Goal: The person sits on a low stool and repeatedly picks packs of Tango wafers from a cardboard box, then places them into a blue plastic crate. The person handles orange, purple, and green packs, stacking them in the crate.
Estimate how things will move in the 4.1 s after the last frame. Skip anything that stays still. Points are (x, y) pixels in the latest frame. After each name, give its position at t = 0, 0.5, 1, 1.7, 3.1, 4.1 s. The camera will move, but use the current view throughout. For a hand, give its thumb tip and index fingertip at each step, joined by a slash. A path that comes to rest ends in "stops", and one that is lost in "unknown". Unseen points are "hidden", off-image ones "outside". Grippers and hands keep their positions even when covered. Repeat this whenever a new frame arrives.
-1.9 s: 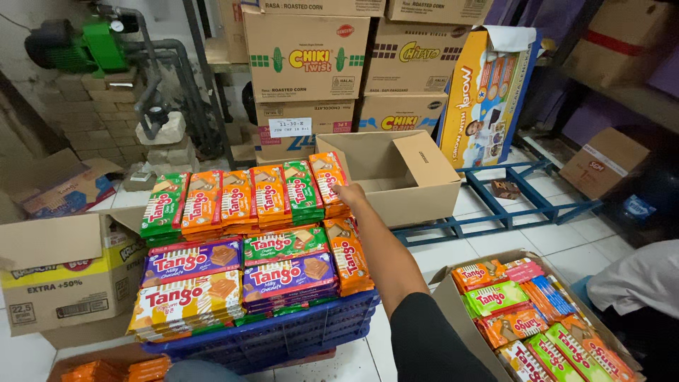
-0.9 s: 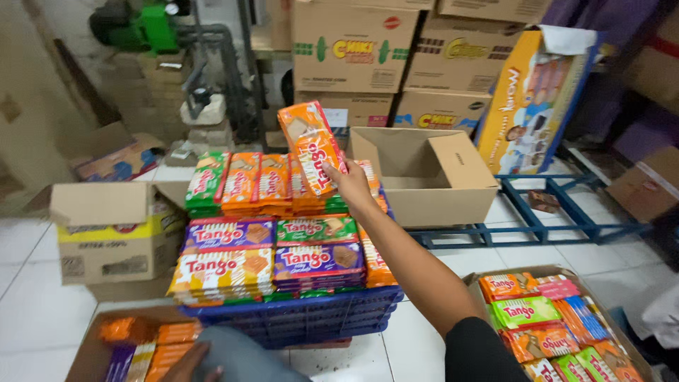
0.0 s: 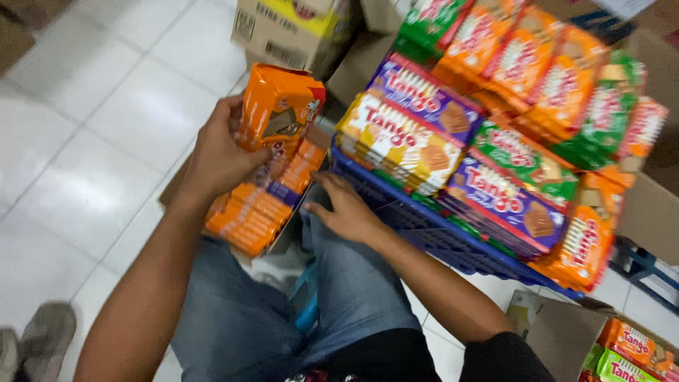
stack of orange Tango wafer packs: (278, 111) (267, 164) (272, 185) (273, 186) (290, 172) (290, 172)
left hand: (273, 152)/(250, 100) (261, 182)/(276, 163) (279, 194)/(287, 192) (288, 202)/(293, 191) (276, 242)/(272, 246) (345, 186)/(335, 172)
right hand: (306, 205)/(309, 175) (313, 201)/(310, 189) (311, 192)/(308, 181) (310, 188)/(309, 182) (316, 207)/(311, 190) (643, 121)/(658, 121)

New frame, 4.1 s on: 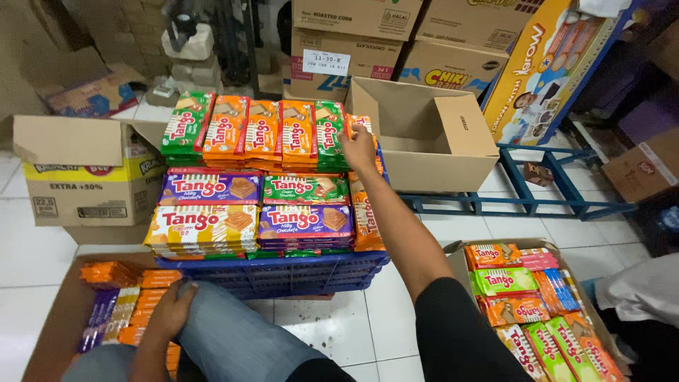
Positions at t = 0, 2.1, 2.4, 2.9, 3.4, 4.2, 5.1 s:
stack of green Tango wafer packs: (330, 133) (333, 139) (338, 117) (204, 163) (68, 277) (139, 298) (157, 312)
right hand: (339, 132)/(352, 127) (341, 134)/(342, 142) (343, 129)/(357, 128) (231, 192)/(240, 166) (135, 320)/(133, 273) (156, 324)/(153, 316) (158, 325)/(152, 319)

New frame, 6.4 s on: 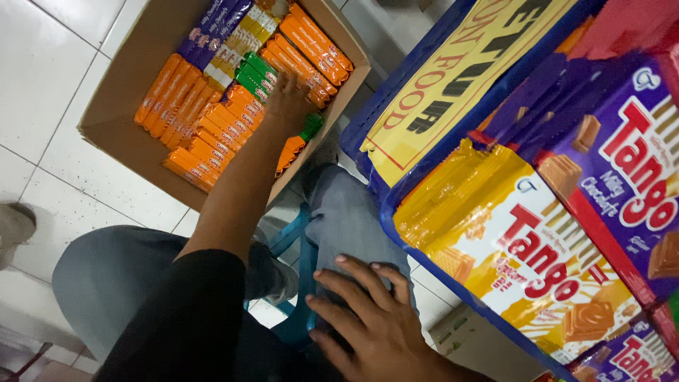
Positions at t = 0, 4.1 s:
stack of green Tango wafer packs: (273, 93) (280, 110)
left hand: (302, 120)/(314, 106) (172, 249)/(193, 208)
right hand: (312, 331)/(307, 302) outside

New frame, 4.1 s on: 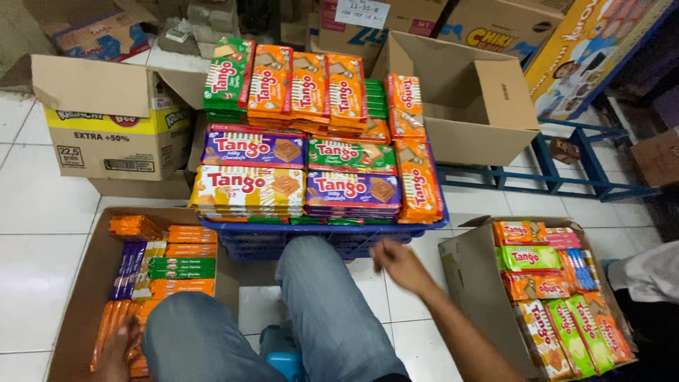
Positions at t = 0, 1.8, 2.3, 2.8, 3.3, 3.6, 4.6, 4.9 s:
stack of orange Tango wafer packs: (346, 90) (360, 115) (198, 210) (88, 269) (149, 239) (169, 244) (178, 249) (178, 249)
left hand: (124, 324)/(135, 314) (179, 304)/(177, 291) (152, 279)/(153, 254) (99, 300)/(52, 267) (149, 247)/(160, 227) (176, 245)/(186, 235) (202, 307)/(194, 285) (195, 360)/(194, 361)
right hand: (372, 251)/(377, 263) (364, 124)/(366, 129) (227, 232)/(246, 214) (245, 347)/(233, 319) (224, 317)/(221, 304) (220, 313)/(229, 307) (224, 310)/(224, 300) (230, 307)/(229, 298)

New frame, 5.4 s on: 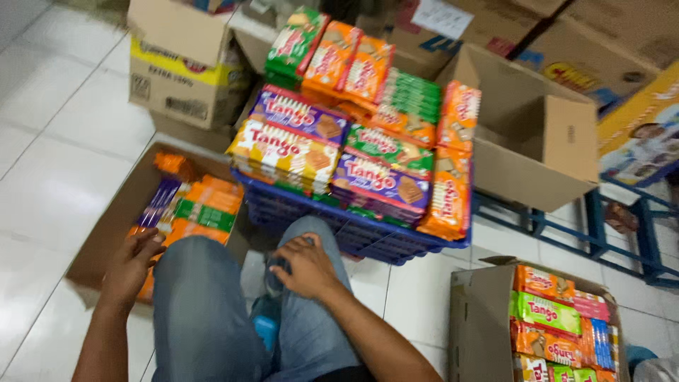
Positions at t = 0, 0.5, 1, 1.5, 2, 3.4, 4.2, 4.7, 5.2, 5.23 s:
stack of orange Tango wafer packs: (367, 71) (367, 71) (367, 71) (366, 76) (373, 88) (191, 199) (196, 171) (217, 183) stops
left hand: (161, 245)/(165, 238) (252, 283)/(242, 274) (276, 275)/(270, 274) (271, 275)/(266, 273) (271, 275)/(267, 273) (205, 229)/(161, 182) (185, 180)/(202, 160) (216, 186)/(227, 175) (219, 193)/(227, 181) (217, 191)/(221, 178)
right hand: (272, 272)/(274, 262) (277, 275)/(283, 275) (353, 127)/(351, 127) (357, 80)/(374, 107) (370, 88)/(385, 104) (230, 266)/(243, 226) (239, 252)/(238, 238) (236, 236)/(238, 237) (245, 234)/(239, 238) (245, 234)/(239, 238)

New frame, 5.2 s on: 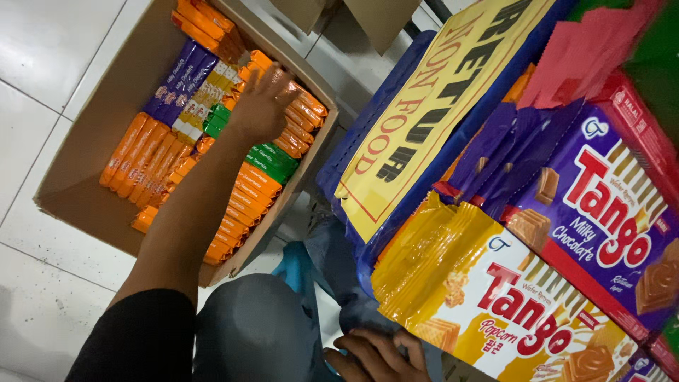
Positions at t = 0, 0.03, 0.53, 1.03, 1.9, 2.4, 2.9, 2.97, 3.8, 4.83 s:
left hand: (280, 111)/(297, 90) (279, 109)/(289, 82) (306, 139)/(298, 95) (291, 188)/(294, 155) outside unknown
right hand: (338, 353)/(324, 349) (339, 350)/(325, 350) (347, 353)/(329, 350) outside/(318, 355) outside/(298, 379) outside outside outside outside outside

